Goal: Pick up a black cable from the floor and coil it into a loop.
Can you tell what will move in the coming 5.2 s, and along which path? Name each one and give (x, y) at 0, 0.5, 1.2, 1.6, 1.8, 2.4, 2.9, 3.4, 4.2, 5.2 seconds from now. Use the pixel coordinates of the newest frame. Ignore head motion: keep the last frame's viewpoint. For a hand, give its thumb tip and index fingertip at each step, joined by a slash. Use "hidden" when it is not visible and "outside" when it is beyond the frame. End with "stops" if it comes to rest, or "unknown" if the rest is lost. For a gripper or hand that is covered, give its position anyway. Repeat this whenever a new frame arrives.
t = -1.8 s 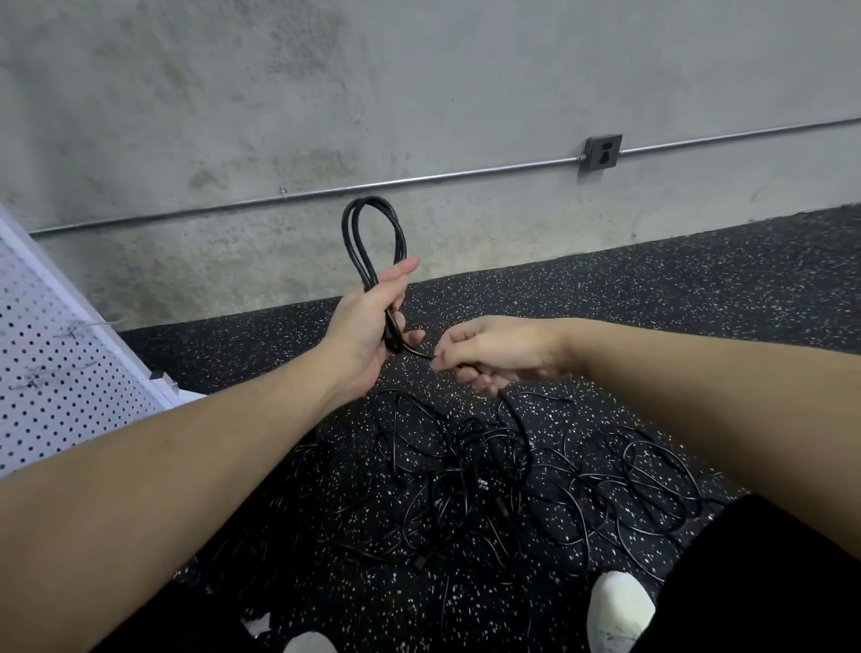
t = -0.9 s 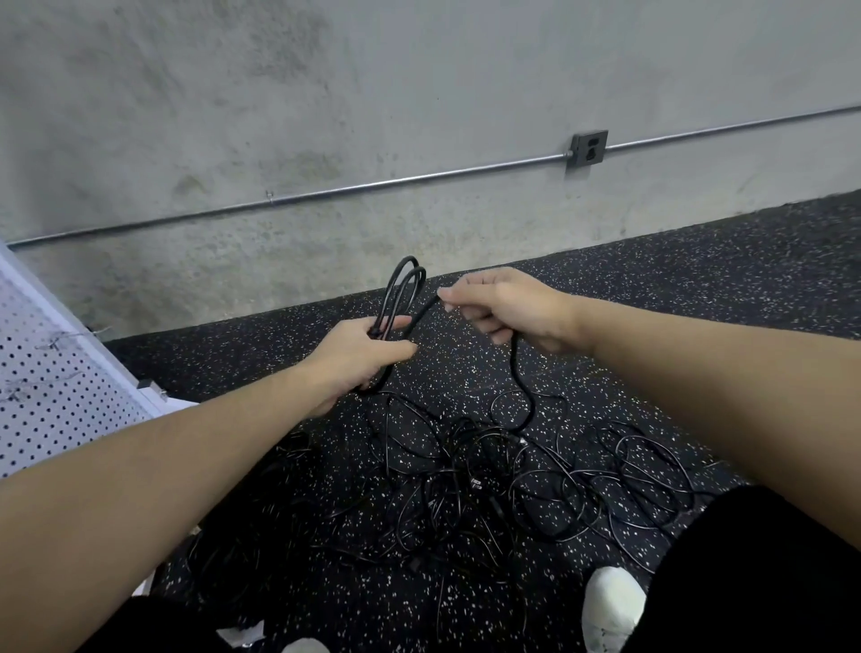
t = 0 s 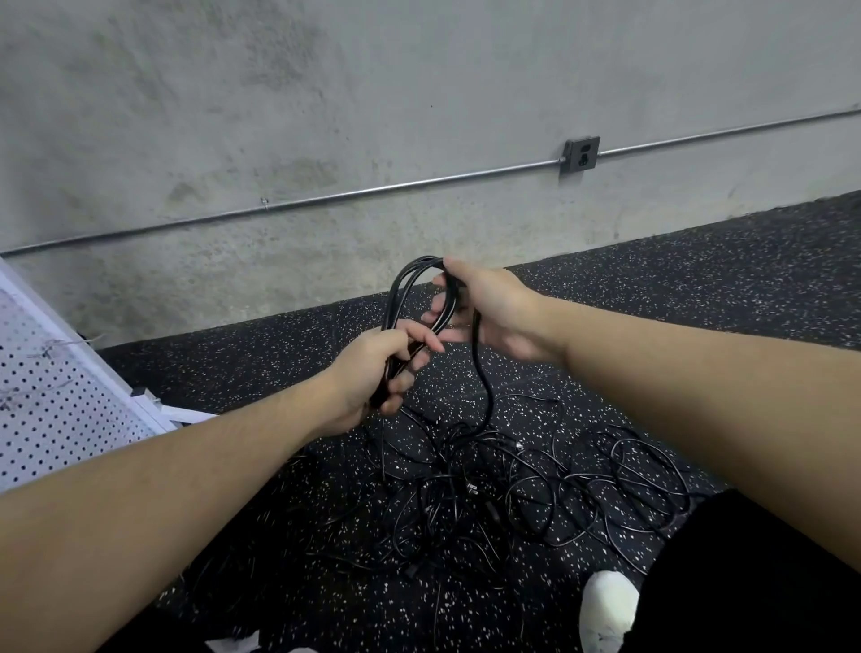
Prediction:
black power cable: (410, 327) (421, 319) (394, 292) (365, 275) (354, 285) (398, 320) (399, 345) (426, 328) (425, 320) (352, 300)
left hand: (407, 357)/(440, 352) (422, 353)/(472, 343) (412, 327)/(444, 303) (391, 307)/(412, 269) (374, 319)/(397, 284) (442, 329)/(429, 340) (399, 388)/(439, 365) (417, 386)/(449, 381) (433, 372)/(477, 352) (377, 318)/(396, 304)
right hand: (446, 262)/(432, 285) (443, 244)/(460, 263) (454, 303)/(419, 310) (410, 385)/(415, 421) (417, 391)/(429, 398) (410, 327)/(450, 324) (417, 303)/(468, 308) (434, 257)/(455, 253) (439, 229)/(451, 270) (427, 332)/(449, 348)

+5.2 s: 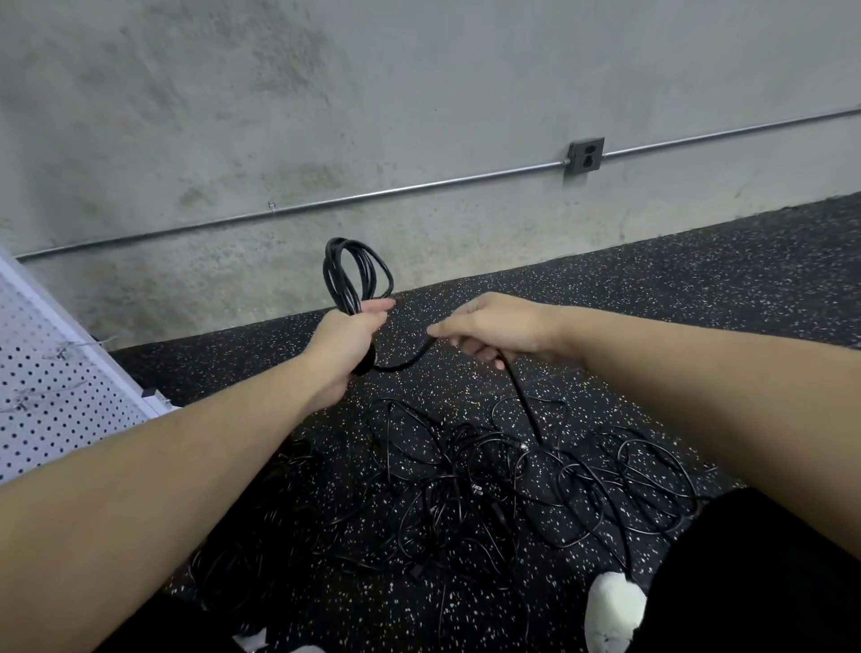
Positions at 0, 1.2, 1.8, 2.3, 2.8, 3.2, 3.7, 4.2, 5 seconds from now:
black power cable: (357, 302) (421, 319) (443, 335) (443, 322) (435, 325) (397, 291) (350, 293) (360, 313) (421, 333)
left hand: (381, 319)/(400, 305) (429, 360)/(439, 365) (447, 378)/(452, 378) (447, 368)/(488, 364) (447, 365)/(503, 346) (425, 329)/(461, 290) (379, 323)/(404, 286) (389, 332)/(401, 319) (451, 351)/(472, 370)
right hand: (430, 332)/(453, 349) (438, 265)/(453, 267) (435, 256)/(467, 273) (436, 237)/(465, 254) (441, 236)/(448, 271) (455, 338)/(415, 358) (435, 370)/(455, 390) (439, 317)/(441, 340) (434, 274)/(459, 284)

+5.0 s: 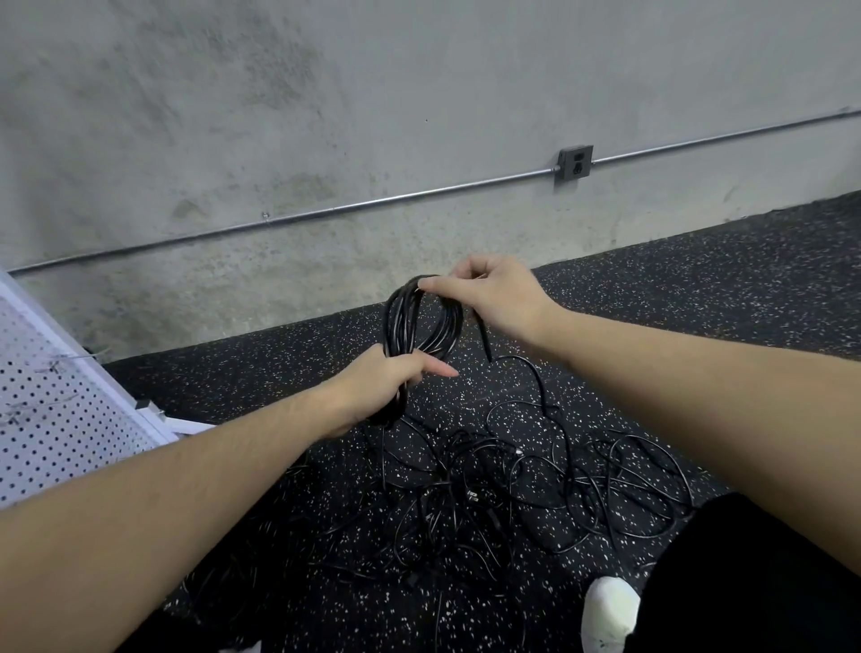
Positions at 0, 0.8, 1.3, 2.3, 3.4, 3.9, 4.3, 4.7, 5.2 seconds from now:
black power cable: (409, 342) (425, 341) (402, 320) (368, 324) (389, 356) (413, 337) (417, 334) (408, 319) (380, 293)
left hand: (439, 359)/(460, 377) (431, 376)/(485, 371) (421, 358)/(467, 334) (380, 344)/(403, 320) (417, 367)/(429, 376) (434, 347)/(449, 373) (432, 346)/(473, 360) (422, 344)/(465, 338) (404, 315)/(439, 288)
right hand: (421, 284)/(446, 293) (423, 252)/(446, 281) (445, 369)/(420, 385) (435, 383)/(470, 384) (426, 312)/(446, 327) (434, 261)/(436, 264) (432, 250)/(434, 248) (457, 295)/(425, 305) (433, 421)/(463, 419)

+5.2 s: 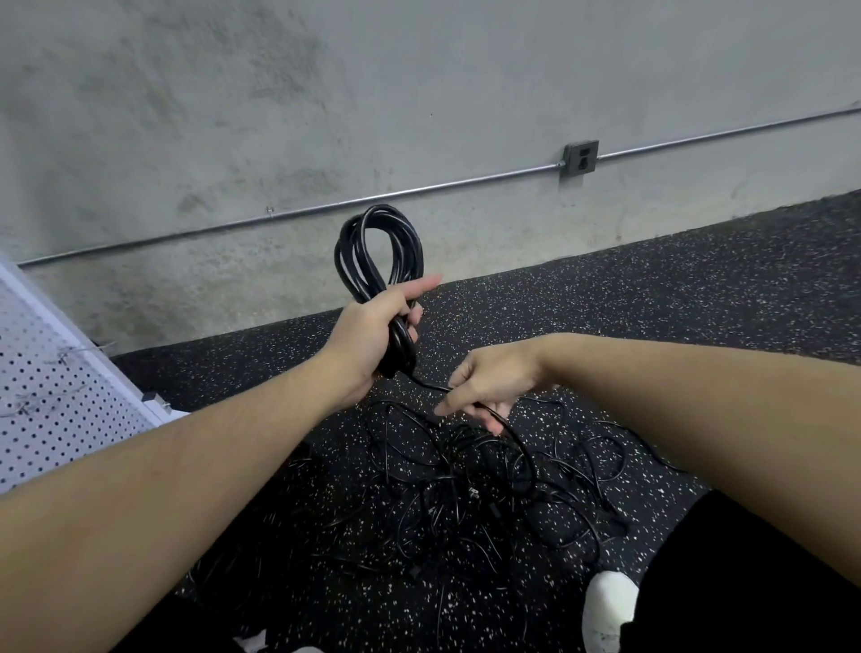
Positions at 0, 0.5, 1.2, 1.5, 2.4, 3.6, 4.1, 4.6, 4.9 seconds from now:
black power cable: (385, 287) (353, 309) (393, 334) (397, 339) (445, 339) (371, 323) (408, 353) (384, 339) (358, 320)
left hand: (409, 309)/(444, 282) (401, 304)/(389, 340) (447, 347)/(427, 349) (430, 348)/(425, 362) (469, 345)/(500, 367) (413, 314)/(408, 345) (447, 397)/(418, 388) (418, 332)/(401, 380) (395, 304)/(391, 349)
right hand: (437, 414)/(467, 413) (459, 381)/(505, 392) (416, 290)/(454, 307) (433, 266)/(423, 286) (462, 235)/(448, 276) (449, 367)/(431, 368) (436, 375)/(437, 350) (468, 324)/(459, 321) (490, 347)/(509, 368)

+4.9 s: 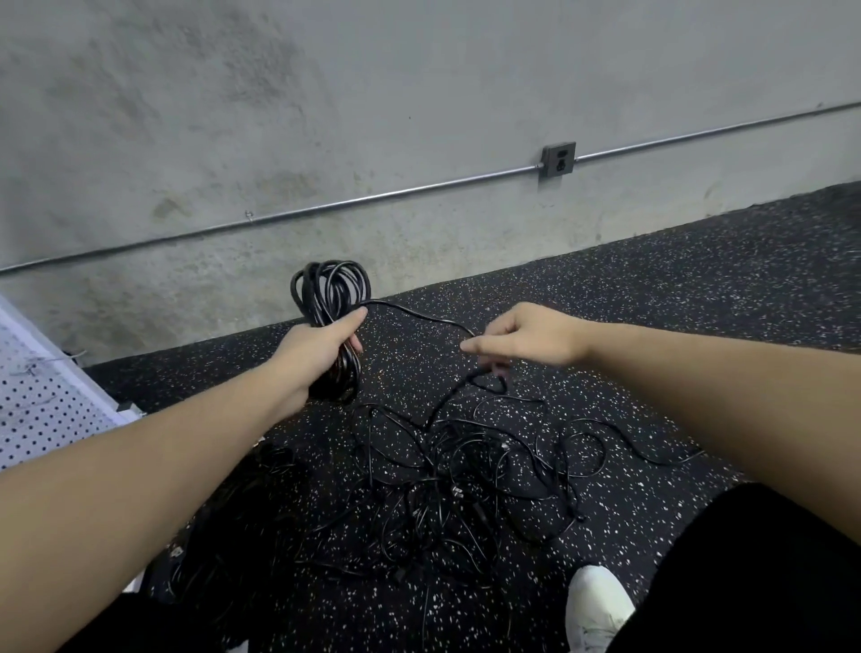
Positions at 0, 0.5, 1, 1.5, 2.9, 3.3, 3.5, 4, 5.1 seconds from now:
black power cable: (332, 323) (372, 318) (394, 314) (418, 327) (392, 300) (367, 317) (374, 317) (383, 303) (350, 316)
left hand: (369, 306)/(366, 352) (409, 302)/(396, 351) (413, 323)/(419, 356) (436, 335)/(468, 343) (407, 304)/(444, 290) (386, 323)/(418, 312) (393, 315)/(424, 312) (400, 314)/(434, 294) (395, 292)/(396, 309)
right hand: (464, 347)/(484, 367) (467, 301)/(477, 332) (460, 252)/(454, 269) (444, 244)/(438, 258) (432, 337)/(407, 327) (479, 336)/(470, 338) (483, 357)/(479, 353) (434, 368)/(440, 389) (428, 337)/(430, 358)

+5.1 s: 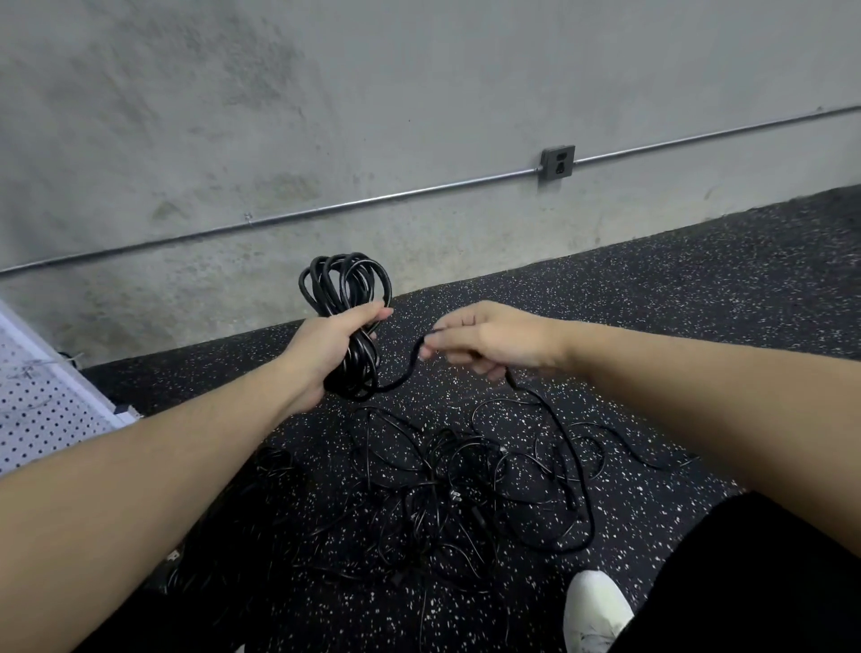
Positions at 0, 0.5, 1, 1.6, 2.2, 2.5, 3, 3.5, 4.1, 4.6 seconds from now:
black power cable: (347, 320) (401, 345) (417, 338) (412, 316) (418, 328) (422, 327) (419, 338) (380, 296) (363, 347) (405, 346)
left hand: (392, 296)/(394, 313) (436, 362)/(422, 364) (444, 353)/(438, 368) (419, 332)/(421, 339) (422, 328)/(429, 352) (437, 356)/(415, 346) (427, 365)/(477, 337) (395, 324)/(432, 280) (371, 363)/(404, 352) (450, 361)/(446, 364)
right hand: (426, 341)/(427, 363) (406, 317)/(423, 326) (426, 287)/(465, 264) (421, 252)/(443, 220) (425, 249)/(428, 209) (426, 243)/(430, 202) (456, 237)/(420, 263) (394, 416)/(406, 430) (423, 331)/(428, 356) (416, 270)/(426, 295)

